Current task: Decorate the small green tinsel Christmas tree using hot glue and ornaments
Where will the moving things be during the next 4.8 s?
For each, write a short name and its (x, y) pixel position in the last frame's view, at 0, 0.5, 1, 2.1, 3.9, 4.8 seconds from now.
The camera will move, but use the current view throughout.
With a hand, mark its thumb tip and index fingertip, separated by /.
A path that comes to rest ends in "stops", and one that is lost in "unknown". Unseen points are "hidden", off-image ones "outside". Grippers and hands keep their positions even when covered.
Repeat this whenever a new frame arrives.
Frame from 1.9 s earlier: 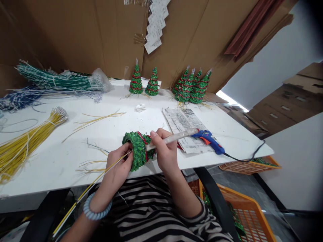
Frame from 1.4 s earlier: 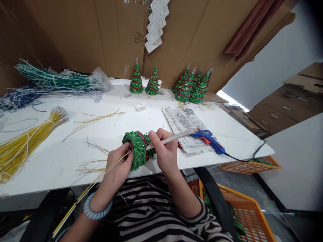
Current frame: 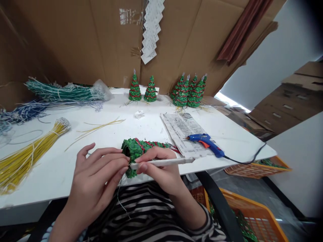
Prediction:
green Christmas tree with red garland: (141, 151) (141, 151) (142, 155) (127, 148) (137, 152) (132, 151)
white pen-shaped poking tool: (163, 163) (202, 150) (171, 148) (200, 159) hidden (180, 178)
right hand: (135, 165)/(136, 168) (192, 141)/(185, 146) (171, 149)/(167, 143) (179, 152)/(177, 140) unknown

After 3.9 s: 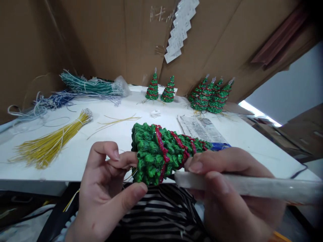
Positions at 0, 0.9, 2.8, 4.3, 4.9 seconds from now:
left hand: (144, 181)/(118, 164) (145, 183)/(118, 166) (156, 193)/(123, 178) (154, 195)/(126, 185) (156, 193)/(125, 181)

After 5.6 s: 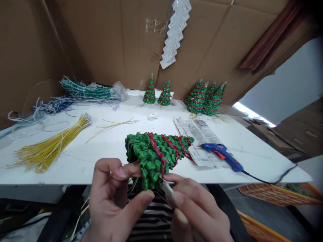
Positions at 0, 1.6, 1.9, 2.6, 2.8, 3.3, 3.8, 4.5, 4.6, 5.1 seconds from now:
white pen-shaped poking tool: (173, 200) hidden hidden (168, 194) (173, 199) (173, 201) (174, 202) (175, 203) (175, 203) (181, 206)
left hand: (149, 188)/(125, 180) (148, 189)/(124, 181) (150, 189)/(126, 183) (152, 190)/(127, 181) (152, 192)/(125, 183) (153, 191)/(125, 184) (153, 191)/(125, 186) (157, 196)/(125, 189) (157, 196)/(125, 189) (156, 196)/(123, 194)

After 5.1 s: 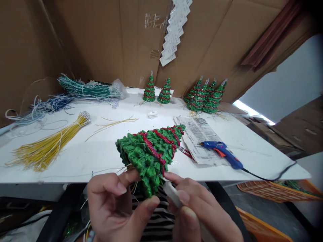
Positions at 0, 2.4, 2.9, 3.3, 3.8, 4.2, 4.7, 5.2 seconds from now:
white pen-shaped poking tool: (181, 205) (191, 212) (194, 212) (188, 212) (178, 207) (200, 204) (215, 170) (204, 171)
right hand: (183, 208)/(169, 208) (184, 203)/(171, 202) (192, 209)/(178, 204) (189, 212)/(176, 203) (174, 196)/(166, 212) (194, 218)/(174, 187) (198, 149)/(193, 138) (183, 148)/(179, 147)

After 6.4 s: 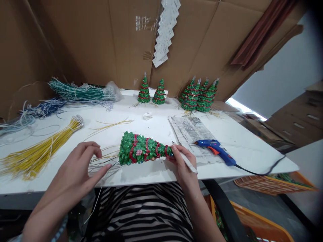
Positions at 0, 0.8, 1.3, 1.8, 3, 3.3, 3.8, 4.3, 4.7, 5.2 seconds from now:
white pen-shaped poking tool: (186, 160) (185, 159) (185, 160) (184, 161) (181, 162) (181, 162) (163, 140) stops
thin yellow wire: (106, 126) (106, 126) (106, 126) (106, 126) (107, 122) (106, 122) (106, 116) (107, 100) (95, 70) (116, 77)
left hand: (108, 165)/(102, 160) (200, 204)/(200, 184) unknown
right hand: (172, 146)/(169, 147) (172, 147)/(171, 146) (173, 146)/(169, 149) (172, 146)/(168, 148) (170, 149)/(167, 152) (172, 148)/(169, 149) (170, 139)/(174, 127) (166, 142)/(164, 138) (167, 143)/(164, 140) (138, 107)/(137, 105)

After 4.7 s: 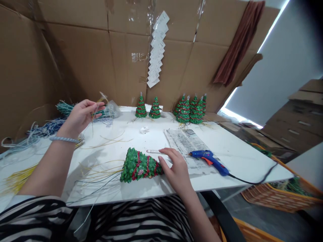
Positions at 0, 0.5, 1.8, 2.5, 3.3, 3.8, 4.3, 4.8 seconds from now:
thin yellow wire: (100, 102) (114, 112) (132, 124) (173, 107) (177, 178) (184, 188) (176, 200) (176, 200)
left hand: (100, 106)/(95, 108) (107, 112)/(105, 112) (123, 124)/(122, 125) (116, 129)/(117, 125) (140, 190)/(144, 200) (137, 192)/(138, 205) (125, 178)/(125, 169) (133, 172)/(132, 160)
right hand: (161, 156)/(158, 153) (132, 126)/(132, 124) (138, 128)/(140, 131) (189, 85)/(190, 93) (170, 185)/(161, 152) (147, 185)/(143, 186) (143, 175)/(139, 175) (150, 171)/(146, 169)

